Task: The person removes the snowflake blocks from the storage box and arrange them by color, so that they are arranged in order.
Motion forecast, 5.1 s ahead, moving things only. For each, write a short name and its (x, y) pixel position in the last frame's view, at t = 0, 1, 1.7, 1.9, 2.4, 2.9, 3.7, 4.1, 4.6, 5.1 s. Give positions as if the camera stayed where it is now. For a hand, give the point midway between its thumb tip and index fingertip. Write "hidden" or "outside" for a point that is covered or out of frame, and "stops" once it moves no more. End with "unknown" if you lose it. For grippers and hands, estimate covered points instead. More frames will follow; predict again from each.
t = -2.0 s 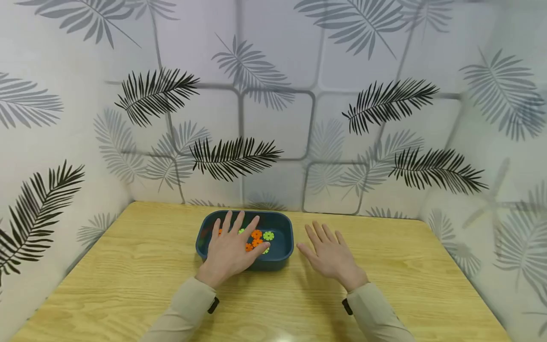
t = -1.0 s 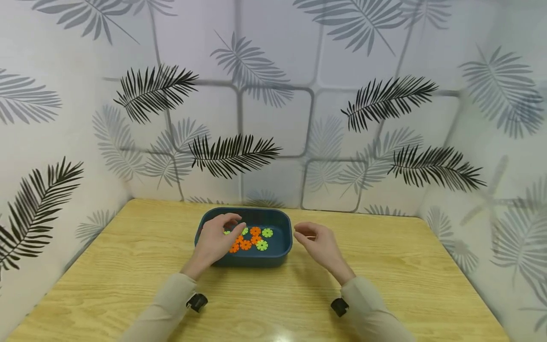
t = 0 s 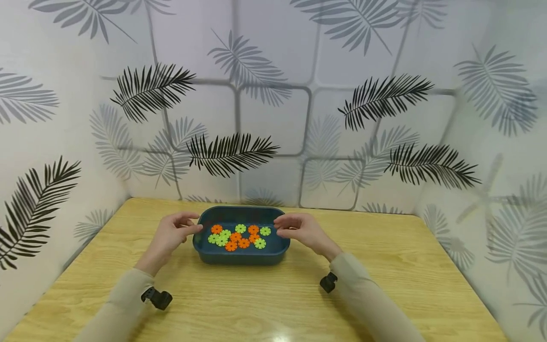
light green snowflake block: (260, 243) (260, 243) (260, 243) (260, 243) (258, 243) (256, 241) (256, 234) (262, 229) (267, 226) (273, 223)
right hand: (278, 223) (262, 231) (261, 238) (261, 239) (260, 239) (255, 234) (256, 230) (262, 225) (267, 222) (273, 221)

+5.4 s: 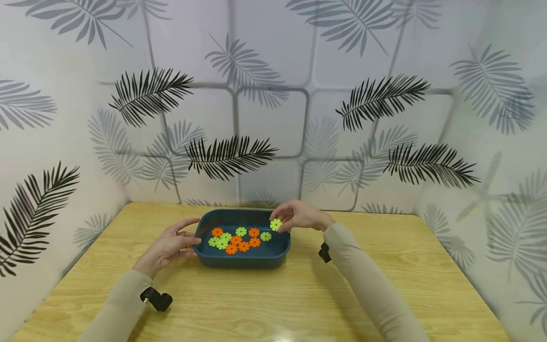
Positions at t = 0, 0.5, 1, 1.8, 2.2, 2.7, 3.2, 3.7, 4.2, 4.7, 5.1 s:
light green snowflake block: (276, 224) (281, 225) (287, 225) (298, 228) (300, 232) stops
right hand: (276, 221) (282, 223) (286, 224) (297, 225) (300, 228) (297, 228) (297, 227) (297, 227) (298, 226) (293, 221) (283, 216)

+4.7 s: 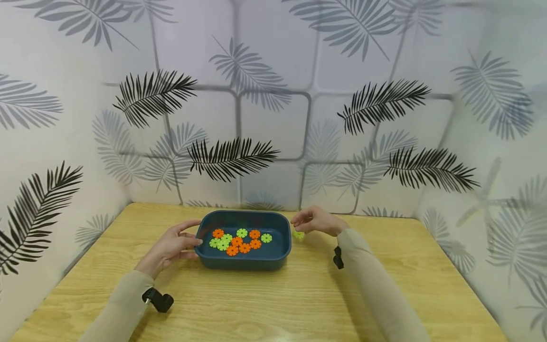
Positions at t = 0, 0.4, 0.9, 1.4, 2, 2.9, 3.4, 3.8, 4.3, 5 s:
light green snowflake block: (267, 237) (267, 237) (267, 237) (267, 237) (261, 238) (258, 245) (258, 243) (256, 241) (254, 232) (258, 230)
right hand: (294, 223) (284, 218) (270, 219) (266, 229) (264, 231) (259, 240) (258, 240) (256, 238) (254, 230) (259, 226)

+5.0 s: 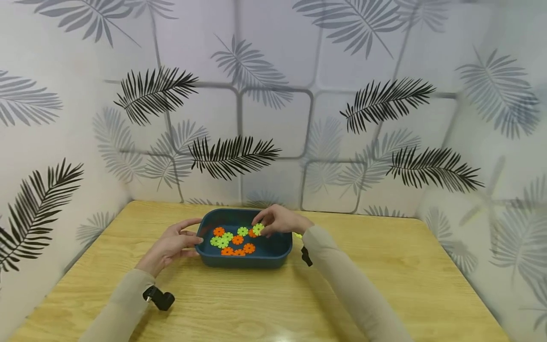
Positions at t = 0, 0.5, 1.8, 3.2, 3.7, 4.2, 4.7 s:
light green snowflake block: (259, 229) (262, 228) (281, 221) (297, 224) (303, 228) (307, 232) (315, 233)
right hand: (260, 225) (264, 223) (280, 218) (295, 220) (301, 225) (306, 229) (312, 230)

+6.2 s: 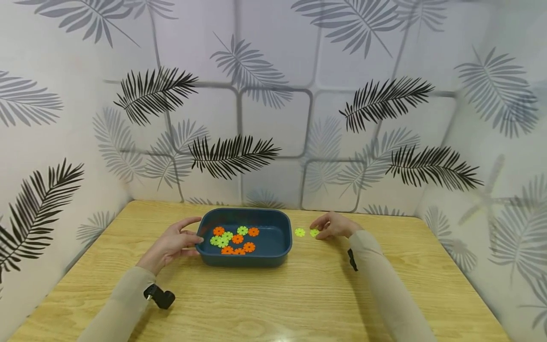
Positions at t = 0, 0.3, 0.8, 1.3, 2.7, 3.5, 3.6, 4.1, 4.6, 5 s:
right hand: (313, 228) (313, 226) (305, 221) (288, 218) (250, 227) (250, 228) (250, 228) (250, 234) stops

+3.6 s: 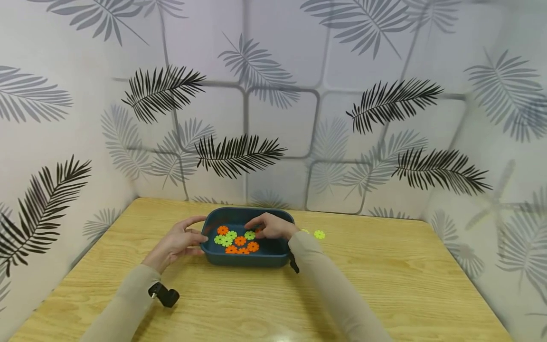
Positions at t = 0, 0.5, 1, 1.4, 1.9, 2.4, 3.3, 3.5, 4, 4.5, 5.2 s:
light green snowflake block: (250, 235) (252, 238) (253, 238) (253, 238) (253, 236) (252, 237) (251, 231) (254, 229) (258, 227) (263, 227) (274, 226)
right hand: (254, 228) (254, 233) (256, 234) (256, 234) (255, 234) (254, 233) (252, 224) (255, 222) (258, 224) (264, 225) (274, 223)

